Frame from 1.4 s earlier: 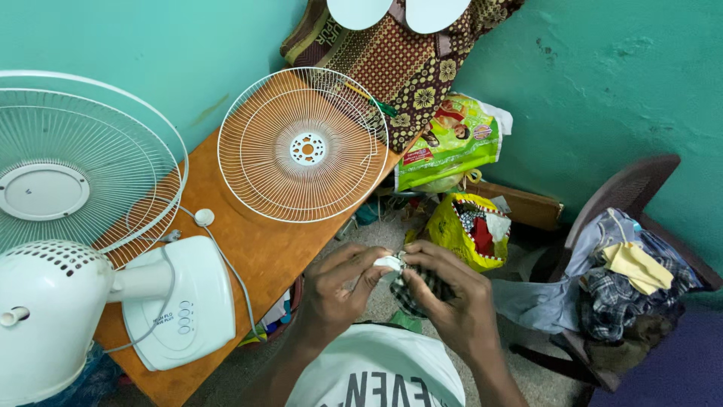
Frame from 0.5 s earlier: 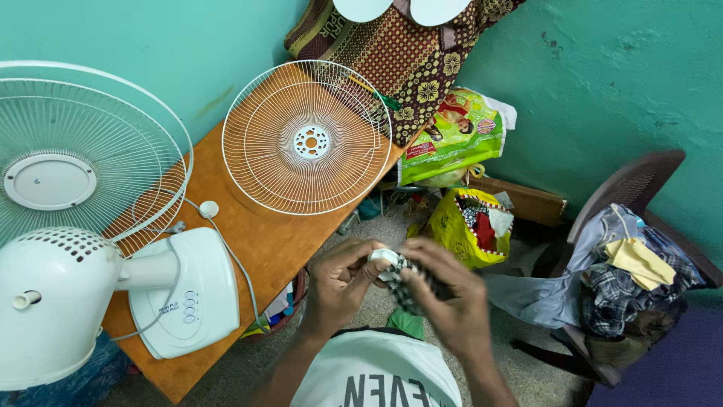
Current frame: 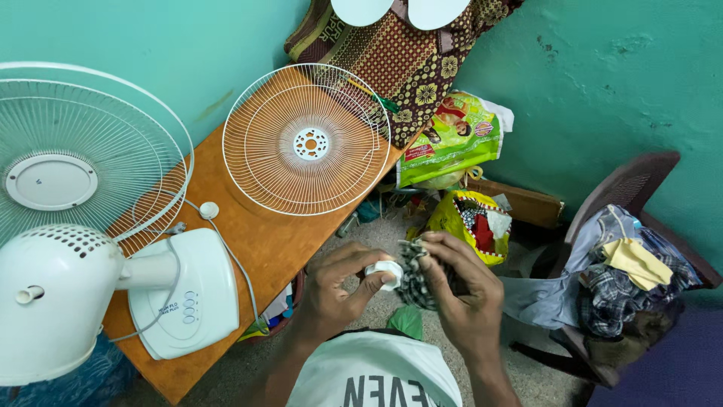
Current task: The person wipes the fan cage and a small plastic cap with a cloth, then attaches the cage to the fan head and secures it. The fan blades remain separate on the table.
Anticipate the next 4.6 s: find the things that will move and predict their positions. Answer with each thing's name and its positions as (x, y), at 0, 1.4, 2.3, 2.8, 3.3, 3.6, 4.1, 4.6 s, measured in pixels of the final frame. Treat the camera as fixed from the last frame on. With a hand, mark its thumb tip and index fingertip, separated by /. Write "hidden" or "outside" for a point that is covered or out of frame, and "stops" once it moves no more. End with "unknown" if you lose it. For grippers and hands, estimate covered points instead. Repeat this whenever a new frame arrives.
black-and-white checkered cloth: (420, 283) (409, 299) (414, 311) (410, 302) (413, 319) (408, 295) (394, 289) (384, 286)
white plastic ring nut: (385, 274) (381, 278) (386, 290) (389, 286) (386, 297) (382, 280) (366, 258) (373, 260)
left hand: (389, 281)/(388, 258) (384, 287)/(377, 268) (386, 300)/(387, 278) (387, 295)/(392, 273) (378, 305)/(384, 285) (384, 289)/(379, 261) (360, 253)/(369, 235) (361, 254)/(384, 244)
right hand: (424, 265)/(425, 245) (415, 278)/(412, 261) (406, 307)/(401, 284) (408, 291)/(412, 277) (400, 309)/(402, 291) (423, 276)/(421, 262) (415, 276)/(424, 262) (383, 280)/(387, 255)

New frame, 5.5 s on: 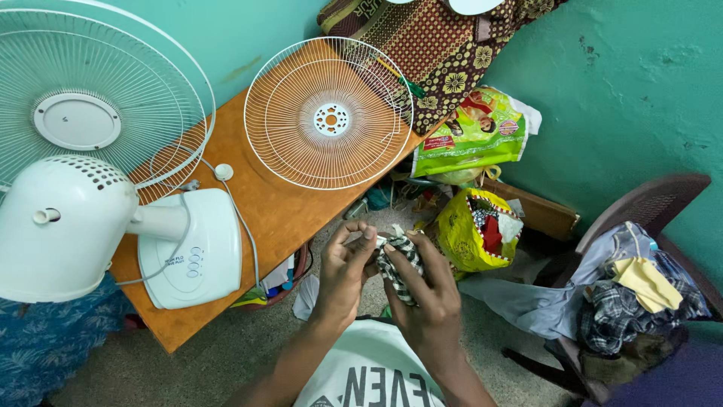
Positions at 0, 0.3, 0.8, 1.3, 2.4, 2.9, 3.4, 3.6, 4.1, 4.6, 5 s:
black-and-white checkered cloth: (399, 266) (415, 269) (400, 278) (409, 285) (419, 277) (365, 248) (295, 255) (290, 242) (326, 192) (361, 179) (319, 181)
white plastic ring nut: (380, 241) (378, 245) (372, 254) (382, 254) (369, 244) (355, 226) (302, 220) (266, 209) (259, 197) stops
small white plastic cap: (224, 172) (224, 172) (224, 172) (224, 172) (224, 172) (224, 172) (224, 172) (224, 172) (214, 168) (236, 171) (291, 177)
left hand: (370, 234)/(369, 231) (363, 242)/(363, 239) (374, 262)/(381, 254) (384, 263)/(392, 251) (357, 234)/(361, 222) (333, 222)/(348, 205) (289, 219)/(292, 208) (264, 199)/(246, 203) (233, 174)/(221, 166) (214, 162)/(230, 159) (261, 157)/(293, 160)
right hand: (388, 283)/(392, 249) (403, 277)/(412, 252) (391, 292)/(397, 261) (396, 291)/(404, 263) (413, 287)/(419, 260) (363, 259)/(377, 226) (294, 239)/(295, 229) (290, 227)/(294, 217) (329, 177)/(329, 170) (367, 156)/(359, 158) (325, 188)/(331, 157)

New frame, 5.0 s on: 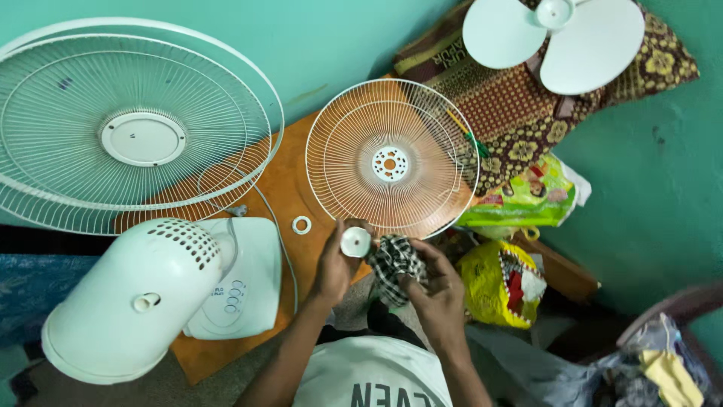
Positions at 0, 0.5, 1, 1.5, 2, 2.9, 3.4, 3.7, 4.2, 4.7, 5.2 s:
black-and-white checkered cloth: (395, 267) (392, 342) outside outside outside outside outside outside outside (496, 399) (487, 373)
small white plastic cap: (356, 242) (399, 287) (453, 345) (492, 358) hidden hidden hidden hidden (474, 371) (464, 362) (454, 353)
left hand: (334, 223)/(365, 229) (382, 294)/(396, 299) (444, 310)/(474, 345) (484, 350)/(503, 351) (523, 385)/(518, 370) (507, 383)/(522, 369) (487, 365)/(507, 355) (469, 358)/(506, 360) (452, 335)/(480, 354) (430, 324)/(467, 337) (420, 327)/(464, 320)
right hand: (401, 278)/(411, 242) (390, 345)/(393, 319) outside/(556, 385) outside/(524, 395) outside outside outside/(546, 392) outside/(516, 398) outside/(544, 390) outside/(479, 396) (470, 377)/(484, 364)

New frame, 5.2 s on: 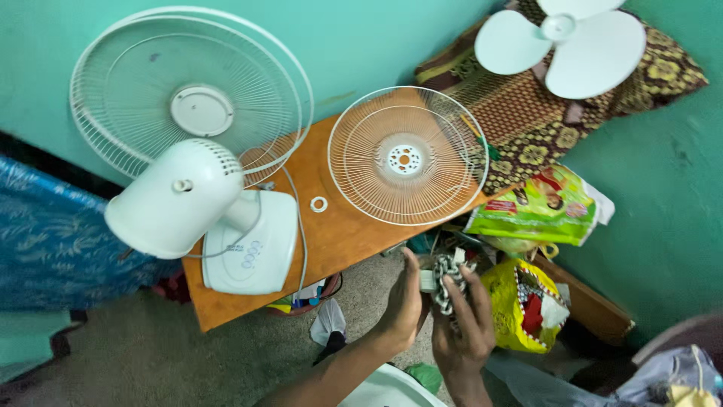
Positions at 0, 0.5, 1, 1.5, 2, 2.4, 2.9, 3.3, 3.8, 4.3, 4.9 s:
black-and-white checkered cloth: (450, 283) (373, 270) (343, 261) (360, 238) (332, 308) (337, 263) (346, 240) stops
small white plastic cap: (427, 280) (323, 232) (315, 221) (309, 178) (310, 164) stops
white table fan body with motor head and base: (201, 213) (201, 213) (201, 213) (201, 213) (201, 213) (201, 213) (232, 212) (213, 213) (211, 200) (199, 201) (187, 201)
left hand: (397, 254)/(440, 257) (312, 221)/(317, 229) (323, 220)/(311, 214) (313, 184)/(293, 175) (310, 307)/(310, 300) (266, 301)/(255, 296) (246, 222)/(231, 200) (235, 223)/(214, 206) (231, 229)/(210, 220) (231, 257)/(194, 251) (271, 298)/(268, 287)
right hand: (439, 299)/(448, 277) (380, 252)/(381, 236) (347, 245)/(337, 230) (359, 222)/(354, 212) (321, 284)/(326, 283) (336, 238)/(331, 236) (322, 268)/(323, 255) (333, 273)/(334, 259) (389, 213)/(411, 199) (439, 203)/(440, 197) (457, 259)/(465, 242)

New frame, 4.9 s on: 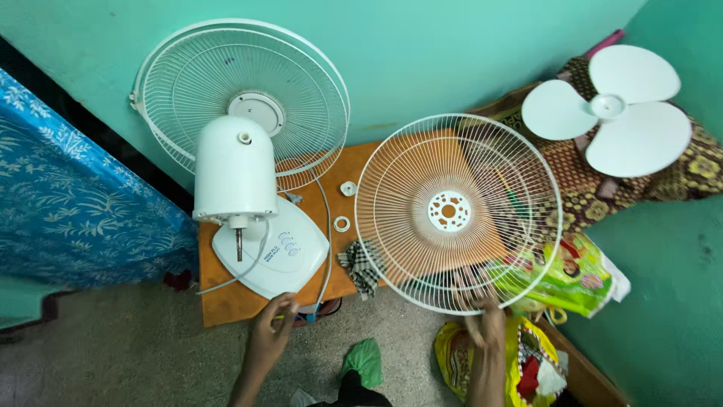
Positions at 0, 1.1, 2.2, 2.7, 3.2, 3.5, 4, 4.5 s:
white wire rear fan cage with perforated hub: (451, 210) (260, 283) (275, 228) (267, 219) (275, 217) (273, 224) (273, 216) (265, 218)
left hand: (294, 307)/(292, 295) (101, 336)/(119, 307) (146, 240)/(167, 220) (150, 252)/(187, 223) (174, 243)/(197, 234) (202, 248)/(208, 239) (209, 229)/(218, 222) (201, 226)/(215, 217)
right hand: (476, 308)/(487, 293) (389, 261)/(378, 248) (377, 229)/(371, 215) (357, 208)/(348, 197) (375, 205)/(359, 187) (366, 211)/(348, 189) (350, 194)/(331, 180) (323, 203)/(324, 195)

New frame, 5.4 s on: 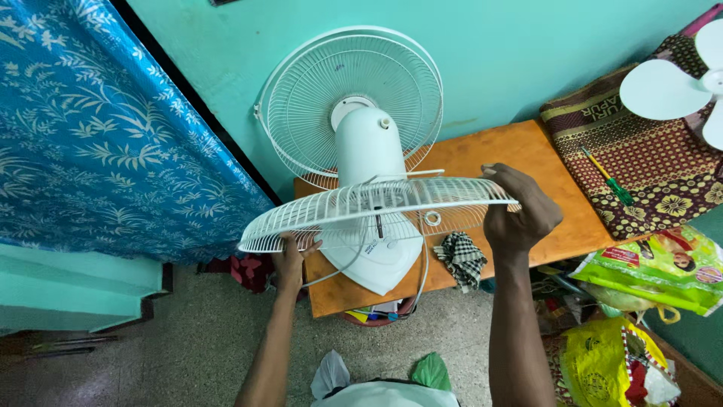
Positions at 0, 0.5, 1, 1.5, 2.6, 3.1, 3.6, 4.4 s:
black-and-white checkered cloth: (461, 259) (461, 259) (461, 259) (461, 259) (461, 259) (461, 259) (432, 242) (375, 236)
white plastic ring nut: (433, 218) (433, 218) (433, 218) hidden (416, 262) (488, 237) (469, 231) (469, 231)
white wire rear fan cage with perforated hub: (377, 208) (376, 209) (368, 211) (378, 211) (387, 200) (390, 200) (396, 203) (391, 205)
left hand: (293, 232)/(296, 225) (310, 232)/(307, 227) (308, 230)/(305, 226) (309, 233)/(300, 227) (312, 225)/(308, 220) stops
right hand: (494, 172)/(493, 170) (557, 208)/(544, 160) (444, 220)/(447, 209) (420, 218)/(426, 207) (410, 266)/(427, 252) (475, 241)/(502, 231) (432, 259)/(443, 241) (370, 247)/(382, 239)

